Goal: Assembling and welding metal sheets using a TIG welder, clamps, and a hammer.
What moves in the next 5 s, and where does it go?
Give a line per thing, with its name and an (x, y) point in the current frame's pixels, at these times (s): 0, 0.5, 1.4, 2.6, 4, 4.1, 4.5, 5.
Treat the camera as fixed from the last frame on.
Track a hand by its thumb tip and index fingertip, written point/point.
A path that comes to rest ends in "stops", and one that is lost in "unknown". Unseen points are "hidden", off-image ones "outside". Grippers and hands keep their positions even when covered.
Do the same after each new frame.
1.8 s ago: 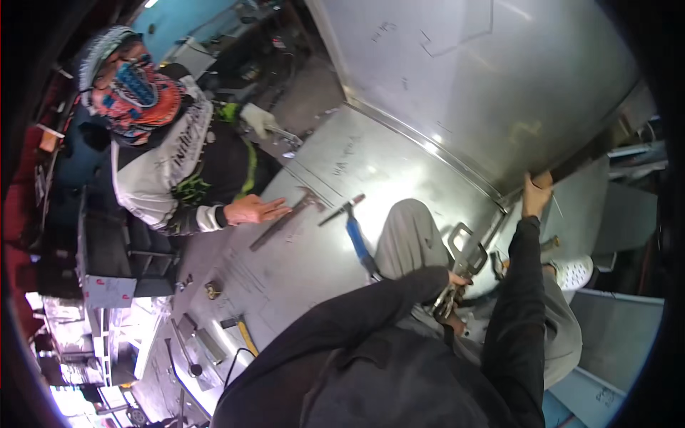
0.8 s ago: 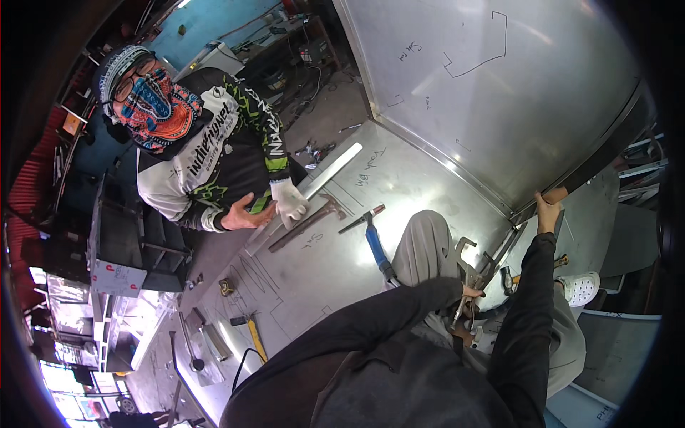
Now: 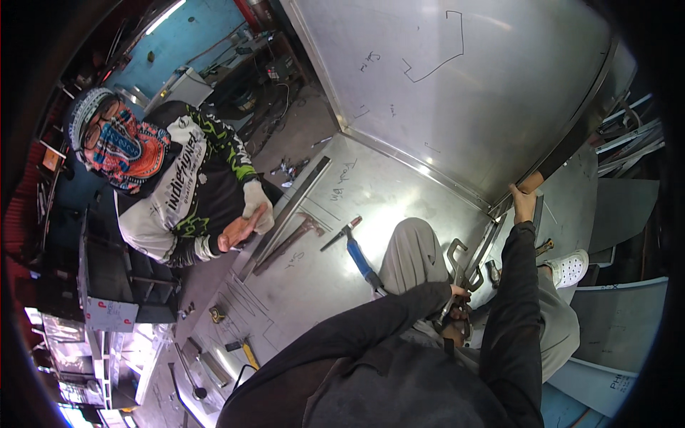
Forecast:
locking C-clamp pliers: (461, 278) (464, 281) (466, 282) (503, 227) stops
left hand: (469, 295)/(469, 302) (469, 298)/(466, 308) (467, 312)/(472, 304) (513, 239)/(511, 242) (518, 234)/(515, 247) (518, 236)/(514, 249) (515, 239)/(512, 251) (334, 248)/(321, 254)
right hand: (513, 183)/(519, 182) (512, 185)/(517, 184) (510, 187)/(516, 188) (523, 172)/(534, 173) (519, 257)/(495, 258) (517, 256)/(493, 259) (500, 260)/(487, 260) (498, 260)/(484, 261)

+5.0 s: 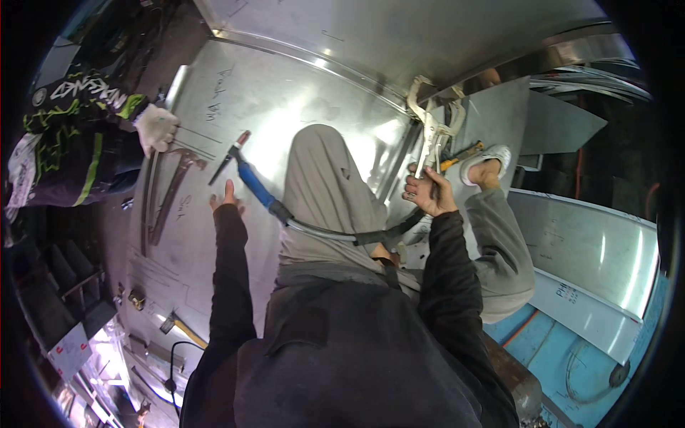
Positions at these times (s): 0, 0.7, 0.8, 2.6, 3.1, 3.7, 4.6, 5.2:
locking C-clamp pliers: (433, 129) (432, 127) (432, 127) (434, 132) (433, 129) (433, 130) (394, 139) (392, 157)
blue-handled TIG torch: (248, 177) (345, 91) (360, 91) (408, 100) (405, 101) (397, 99) (254, 170) (254, 170)
left hand: (224, 179)/(211, 188) (342, 109)/(317, 80) (361, 108)/(335, 77) (414, 115)/(393, 87) (411, 110)/(383, 82) (400, 109)/(371, 85) (327, 139)/(305, 117) (406, 170)/(415, 167)
right hand: (430, 168)/(412, 168) (433, 167)/(414, 170) (432, 167)/(413, 170) (430, 165)/(409, 168) (429, 165)/(410, 169) (434, 167)/(414, 167) (399, 171)/(391, 177) (437, 163)/(448, 153)

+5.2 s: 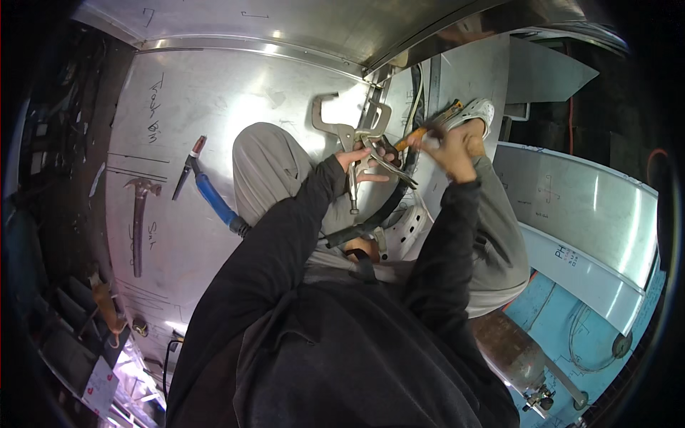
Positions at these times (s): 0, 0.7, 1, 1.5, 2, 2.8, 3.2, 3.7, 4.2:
locking C-clamp pliers: (352, 137) (374, 108) stops
left hand: (370, 150)/(381, 144) (389, 121)/(399, 124) (395, 119)/(398, 124) (394, 116)/(396, 121) (393, 115)/(399, 122) (400, 115)/(398, 126) (379, 112)/(373, 116) (204, 178)/(211, 180) (203, 172)/(219, 171)
right hand: (406, 138)/(419, 123) (391, 78)/(379, 66) (372, 72)/(382, 70) (377, 75)/(381, 71) (378, 75)/(383, 71) (393, 140)/(359, 161) (385, 145)/(361, 155) (386, 147)/(358, 150) (389, 147)/(372, 145)

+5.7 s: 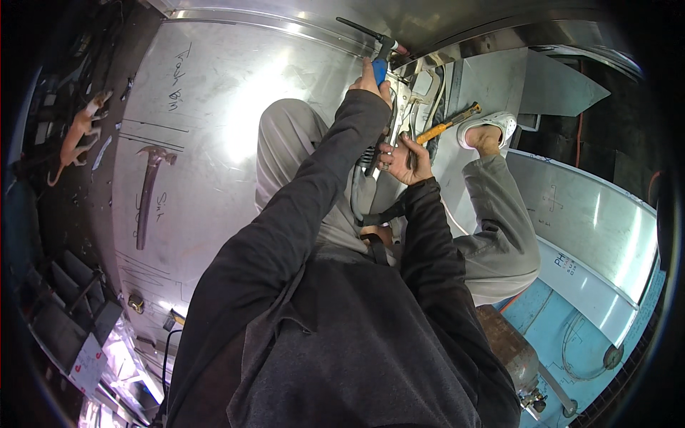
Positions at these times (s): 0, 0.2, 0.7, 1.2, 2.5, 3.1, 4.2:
locking C-clamp pliers: (406, 104) (405, 104) (403, 110) (406, 104) (379, 98) (517, 80) (586, 43)
blue-handled TIG torch: (379, 71) (380, 69) (381, 70) (382, 70) (212, 191) stops
left hand: (388, 82)/(364, 56) (387, 83)/(364, 57) (388, 88)/(366, 57) (386, 83)/(358, 52) (289, 129)/(267, 108) (546, 113)/(551, 103) (614, 79)/(601, 84)
right hand: (406, 134)/(388, 133) (406, 135)/(388, 133) (407, 133)/(387, 130) (407, 135)/(383, 130) (381, 176)/(367, 153) (547, 206)/(552, 177) unknown

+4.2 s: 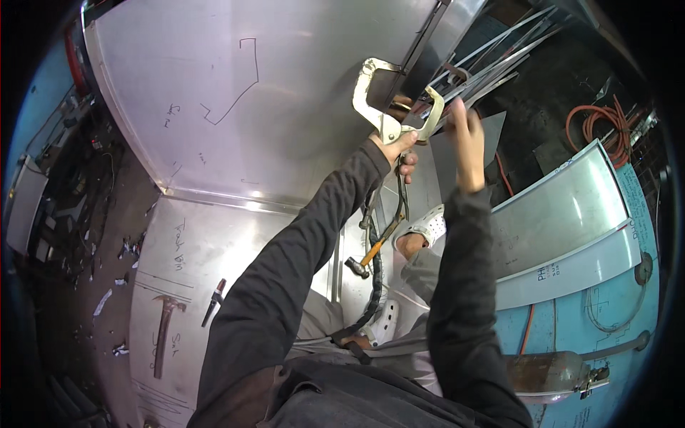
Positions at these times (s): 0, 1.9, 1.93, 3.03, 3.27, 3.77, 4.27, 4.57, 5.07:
locking C-clamp pliers: (393, 131) (399, 134) (399, 133) (406, 139) (402, 131) stops
blue-handled TIG torch: (219, 303) (316, 143) (321, 141) (375, 153) stops
left hand: (418, 134)/(420, 143) (343, 140)/(311, 107) (345, 138)/(312, 107) (390, 147)/(349, 126) (387, 148)/(336, 133) (391, 145)/(344, 127) (391, 145)/(344, 124) (390, 144)/(339, 129) (392, 144)/(346, 129)
right hand: (455, 101)/(447, 112) (406, 186)/(379, 199) (405, 186)/(379, 199) (409, 184)/(389, 180) (407, 184)/(382, 181) (409, 186)/(385, 182) (410, 184)/(386, 180) (406, 184)/(383, 178) (410, 181)/(395, 179)

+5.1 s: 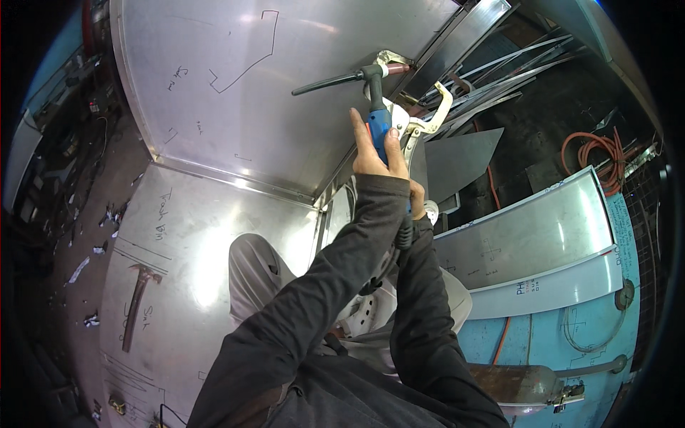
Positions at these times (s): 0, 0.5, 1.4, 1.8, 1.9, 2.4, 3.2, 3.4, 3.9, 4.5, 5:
locking C-clamp pliers: (405, 122) (407, 122) (407, 122) (398, 121) (397, 121) (412, 102) (446, 69) (446, 68) (443, 68) (412, 106) (414, 112)
blue-handled TIG torch: (380, 127) (390, 130) (390, 131) (342, 174) (270, 214) (208, 307) (208, 306) (207, 303) (211, 305) stops
left hand: (394, 131)/(351, 112) (403, 135)/(360, 120) (402, 136)/(355, 124) (347, 180)/(312, 154) (276, 221)/(247, 199) (204, 302)/(207, 304) (204, 299)/(208, 301) (204, 299)/(208, 301) (207, 301)/(215, 303) stops
right hand: (405, 174)/(390, 170) (407, 176)/(391, 170) (408, 173)/(388, 162) (400, 175)/(370, 157) (399, 177)/(369, 154) (416, 164)/(390, 131) (447, 123)/(422, 96) (443, 122)/(417, 99) (443, 124)/(416, 92) (415, 155)/(392, 133) (408, 153)/(387, 124)

